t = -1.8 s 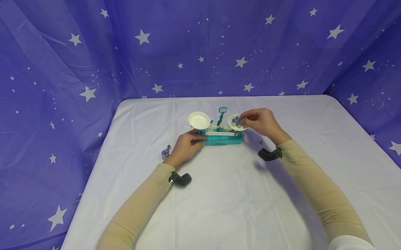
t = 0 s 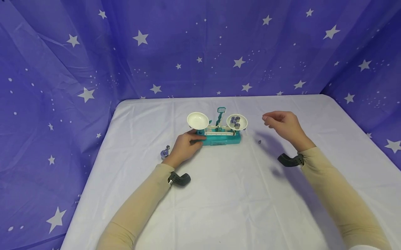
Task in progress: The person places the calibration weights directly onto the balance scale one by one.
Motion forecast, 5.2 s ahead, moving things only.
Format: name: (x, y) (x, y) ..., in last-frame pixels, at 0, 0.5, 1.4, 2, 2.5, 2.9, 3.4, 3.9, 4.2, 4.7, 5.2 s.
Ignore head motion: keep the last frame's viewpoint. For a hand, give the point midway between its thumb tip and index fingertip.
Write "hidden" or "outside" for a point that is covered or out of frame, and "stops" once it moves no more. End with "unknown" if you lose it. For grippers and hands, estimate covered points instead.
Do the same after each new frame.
tiny silver calibration weight: (259, 142) (259, 142) (259, 142) (259, 142) (259, 142) (259, 142) (259, 141) (258, 141) (258, 142) (260, 139) (262, 132)
right hand: (263, 117) (274, 125) (270, 132) (265, 139) (261, 141) (261, 142) (260, 141) (259, 140) (260, 140) (262, 138) (264, 131)

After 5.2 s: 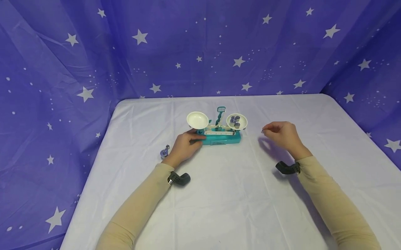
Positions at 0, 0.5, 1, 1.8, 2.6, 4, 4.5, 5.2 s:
tiny silver calibration weight: (262, 132) (259, 122) (250, 116) (243, 117) (240, 118) stops
right hand: (264, 131) (261, 120) (252, 115) (246, 115) (241, 120) (253, 117) (267, 122) (267, 131)

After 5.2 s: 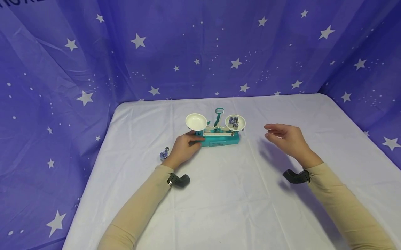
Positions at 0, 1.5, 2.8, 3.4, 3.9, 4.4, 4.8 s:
right hand: (265, 131) (235, 141) (229, 142) stops

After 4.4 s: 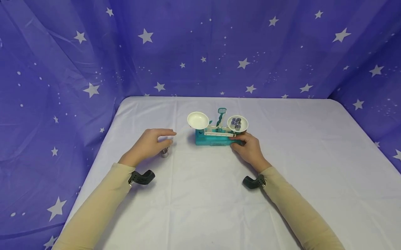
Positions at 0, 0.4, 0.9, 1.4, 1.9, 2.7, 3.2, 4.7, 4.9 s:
large silver calibration weight: (164, 152) (164, 152) (164, 152) (164, 151) (164, 151) (164, 151) (162, 150) (172, 128) (174, 124)
left hand: (172, 137) (160, 141) (161, 148) (163, 151) (162, 151) (162, 152) (161, 152) (172, 128) (175, 125)

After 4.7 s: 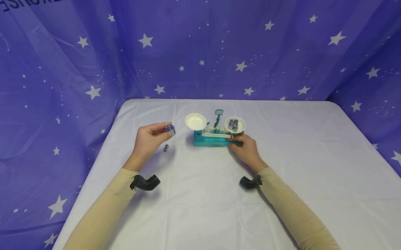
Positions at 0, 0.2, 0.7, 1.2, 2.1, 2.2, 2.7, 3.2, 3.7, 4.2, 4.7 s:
large silver calibration weight: (170, 128) (172, 125) (179, 118) (189, 111) (200, 116) (201, 117) (199, 111) (203, 115) (205, 119) stops
left hand: (170, 129) (173, 125) (178, 117) (188, 111) (199, 116) (200, 116) (198, 110) (203, 115) (205, 120) stops

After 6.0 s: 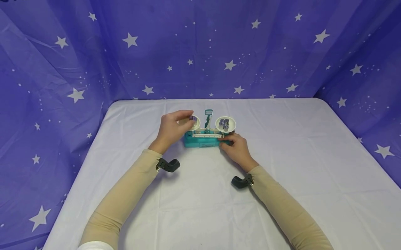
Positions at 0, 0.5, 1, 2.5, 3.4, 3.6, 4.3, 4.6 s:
small silver calibration weight: hidden (155, 152) (155, 152) (154, 149) (149, 139) (151, 136) (160, 125) (162, 121)
left hand: (192, 117) (173, 112) (149, 129) (153, 152) (148, 139) (150, 136) (161, 124) (163, 121)

